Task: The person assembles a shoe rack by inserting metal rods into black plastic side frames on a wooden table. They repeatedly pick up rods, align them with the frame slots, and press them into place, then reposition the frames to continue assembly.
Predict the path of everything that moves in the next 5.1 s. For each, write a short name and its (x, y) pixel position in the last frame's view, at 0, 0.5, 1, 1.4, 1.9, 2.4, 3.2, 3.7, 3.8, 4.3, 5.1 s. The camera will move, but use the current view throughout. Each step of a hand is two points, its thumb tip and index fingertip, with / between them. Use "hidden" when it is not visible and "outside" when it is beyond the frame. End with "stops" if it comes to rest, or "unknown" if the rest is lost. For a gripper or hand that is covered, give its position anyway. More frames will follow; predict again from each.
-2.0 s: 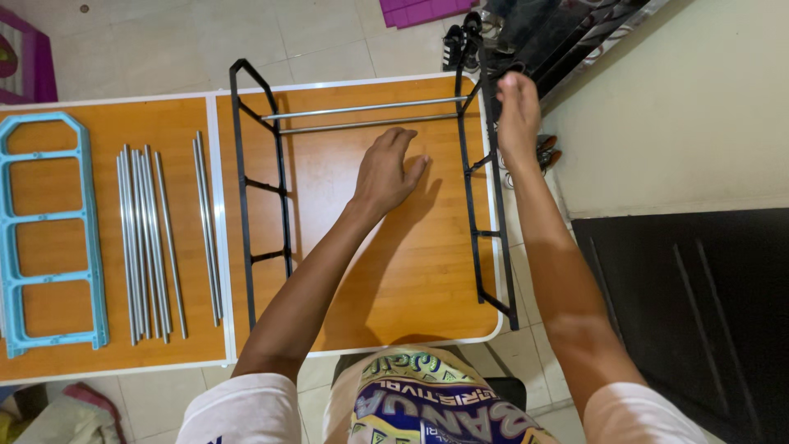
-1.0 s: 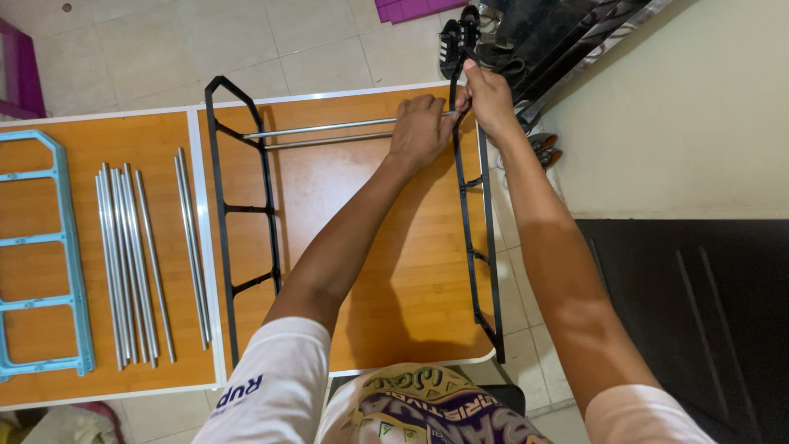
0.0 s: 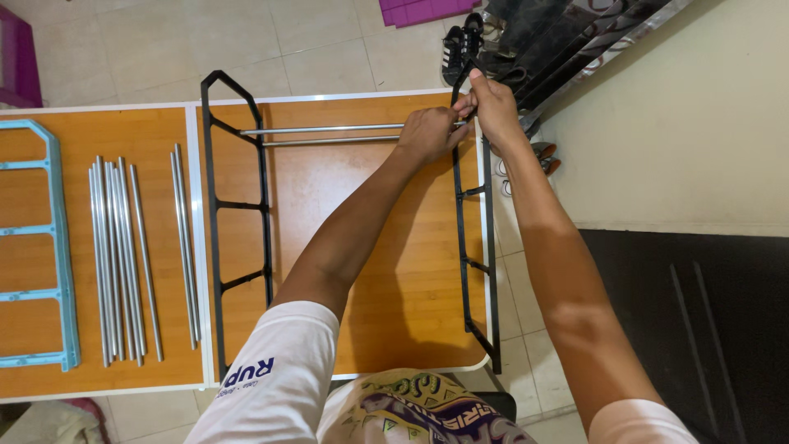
black plastic side frame: (476, 213) (479, 208) (480, 187) stops
silver metal rod: (349, 127) (357, 127) (360, 128) (360, 128) (360, 128) (360, 128) (362, 121) (372, 116) (367, 118) (364, 127) (363, 126)
left hand: (468, 131)/(452, 127) (442, 135)/(437, 126) (400, 110)/(385, 82) (304, 131)/(274, 107) (257, 130)/(228, 122) (251, 116)/(254, 126) (240, 118)/(248, 129) (244, 120)/(250, 129) (245, 119)/(251, 129) (264, 133)/(261, 110) (265, 116)/(217, 77)
right hand: (475, 70)/(472, 100) (476, 73)/(470, 90) (494, 63)/(499, 59) (478, 81)/(479, 72) (396, 90)/(399, 82) (316, 101)/(324, 95) (259, 129)/(263, 128) (269, 135)/(283, 133) (272, 137)/(283, 133) (284, 128)/(295, 127) (341, 129)/(362, 133)

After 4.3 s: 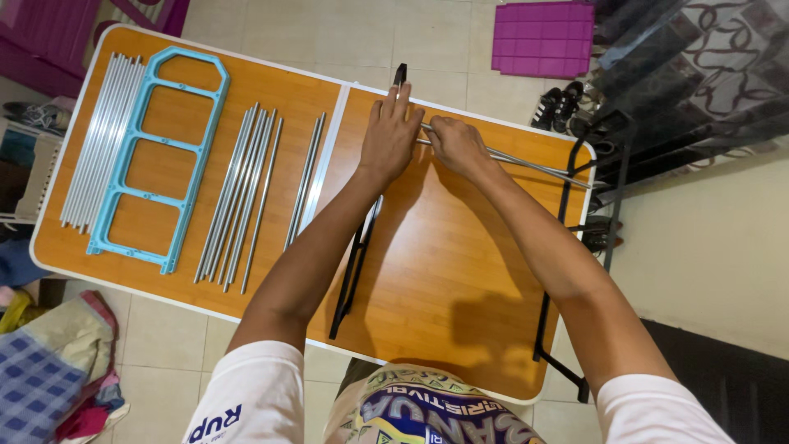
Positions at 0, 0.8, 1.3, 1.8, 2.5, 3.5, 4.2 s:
black plastic side frame: (370, 210) (386, 206) (401, 214) stops
silver metal rod: (503, 155) (512, 157) (514, 159) (487, 177) (317, 186) (309, 229) (306, 220)
left hand: (410, 129)/(418, 107) (434, 119)/(407, 69) (472, 151)/(439, 138) (443, 178)/(409, 171) (281, 224)/(261, 248) (304, 274)/(303, 272) (304, 261)/(294, 252)
right hand: (427, 130)/(436, 132) (492, 153)/(507, 163) (518, 169)/(537, 173) (527, 190)/(565, 198) (360, 159)/(387, 133) (331, 195)/(330, 182) (303, 170)/(307, 148)

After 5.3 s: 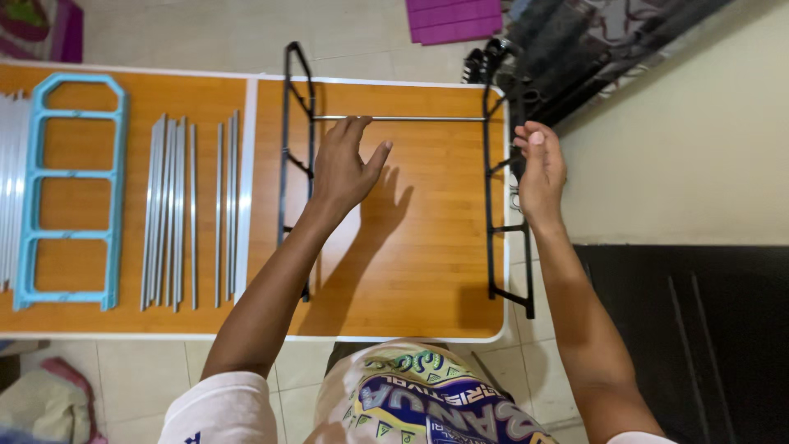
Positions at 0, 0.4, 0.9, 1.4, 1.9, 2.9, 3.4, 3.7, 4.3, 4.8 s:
black plastic side frame: (508, 183) (508, 183) (516, 202) (515, 205) (510, 207) (517, 206) (520, 213) (519, 214) (527, 215) (502, 204)
silver metal rod: (399, 118) (399, 118) (399, 118) (404, 131) (393, 135) (396, 137) (393, 135) (392, 134) (392, 126) (392, 126)
left hand: (387, 143)/(367, 119) (431, 148)/(413, 122) (445, 159)/(431, 139) (481, 146)/(470, 133) (485, 139)/(482, 132) (493, 137)/(486, 137) (493, 145)/(479, 143) (491, 145)/(478, 139) (484, 154)/(479, 142) (454, 169)/(464, 186)
right hand: (538, 135)/(526, 126) (553, 118)/(546, 111) (522, 71)/(512, 94) (529, 71)/(513, 98) (527, 75)/(517, 107) (540, 75)/(526, 110) (541, 76)/(527, 109) (540, 76)/(527, 110) (575, 76)/(559, 110) (593, 77)/(568, 103)

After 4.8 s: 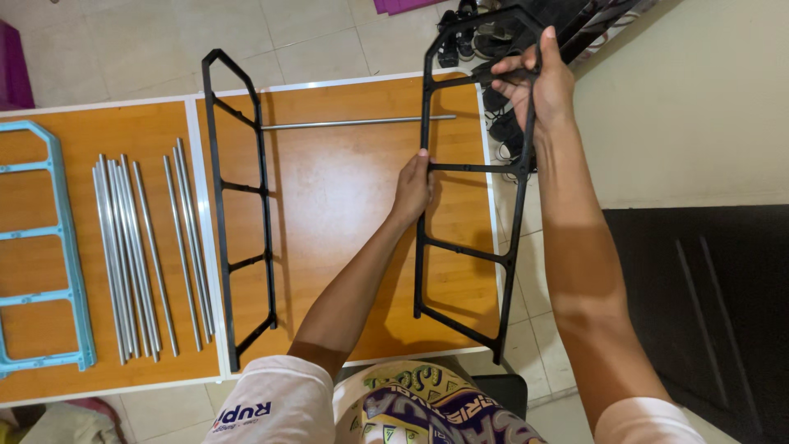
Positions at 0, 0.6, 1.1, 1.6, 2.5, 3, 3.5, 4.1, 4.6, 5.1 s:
black plastic side frame: (475, 183) (440, 189) (432, 209) (431, 215) (429, 225) (442, 215) stops
black plastic side frame: (244, 203) (244, 203) (244, 203) (244, 203) (244, 203) (244, 203) (244, 203) (217, 162) (212, 167) (219, 165)
silver metal rod: (359, 122) (359, 122) (359, 122) (359, 122) (359, 122) (359, 122) (359, 122) (359, 122) (359, 122) (359, 93)
left hand: (423, 150)/(438, 166) (390, 167)/(398, 184) (390, 190)/(398, 202) (388, 194)/(391, 204) (394, 205)/(382, 221) (374, 199)/(346, 173) (285, 148)/(234, 121) (226, 116)/(225, 127) (217, 114)/(228, 134) (224, 80)/(240, 104)
right hand: (556, 29)/(532, 63) (489, 163)/(490, 146) (473, 182)/(476, 168) (473, 186)/(474, 172) (474, 193)/(482, 182) (459, 178)/(477, 160) (383, 145)/(395, 122) (297, 131)/(299, 105) (271, 106)/(267, 83) (280, 109)/(277, 102)

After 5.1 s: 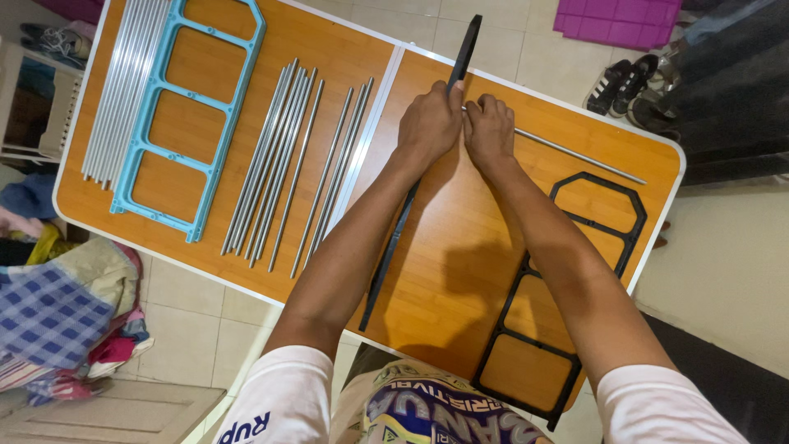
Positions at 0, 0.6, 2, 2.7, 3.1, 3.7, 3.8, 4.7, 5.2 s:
black plastic side frame: (419, 175) (418, 178) (416, 178) (406, 178) (449, 203) (547, 274) (558, 286) (593, 355) (582, 350)
silver metal rod: (552, 144) (564, 143) (553, 139) (553, 153) (555, 195) stops
left hand: (460, 82)/(450, 106) (454, 80)/(446, 111) (452, 85)/(447, 114) (437, 82)/(432, 110) (415, 83)/(412, 121) (498, 162)/(511, 175) (506, 197)/(505, 199) (533, 276)/(521, 280) (523, 274)/(505, 280)
right hand: (466, 115)/(467, 107) (453, 106)/(457, 107) (457, 108)/(461, 102) (463, 119)/(475, 95) (528, 144)/(524, 137) (587, 247)/(574, 234) (599, 258)/(585, 243) (617, 318)/(620, 313) (599, 315)/(604, 310)

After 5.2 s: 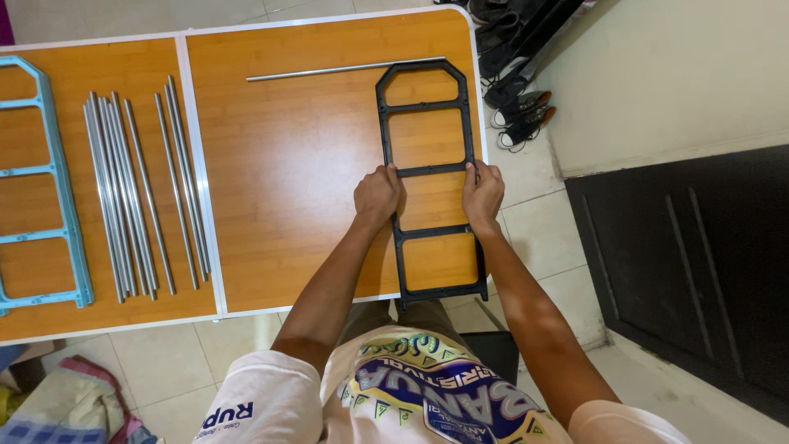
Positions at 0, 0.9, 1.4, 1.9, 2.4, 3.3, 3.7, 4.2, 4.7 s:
silver metal rod: (346, 69) (346, 69) (346, 69) (350, 73) (351, 68) (285, 107) (235, 148) (165, 184) (145, 188)
left hand: (392, 165)/(388, 181) (374, 164)/(358, 157) (313, 114)/(294, 92) (315, 86)/(310, 79) (316, 83)/(312, 80) (260, 134)/(246, 141) (230, 192)/(225, 201) (181, 236)/(185, 242) (163, 238)/(168, 241)
right hand: (470, 164)/(475, 160) (458, 154)/(477, 138) (391, 111)/(405, 84) (373, 78)/(380, 51) (379, 79)/(384, 57) (329, 107)/(349, 93) (276, 133)/(281, 112) (202, 163)/(205, 139) (177, 164)/(180, 148)

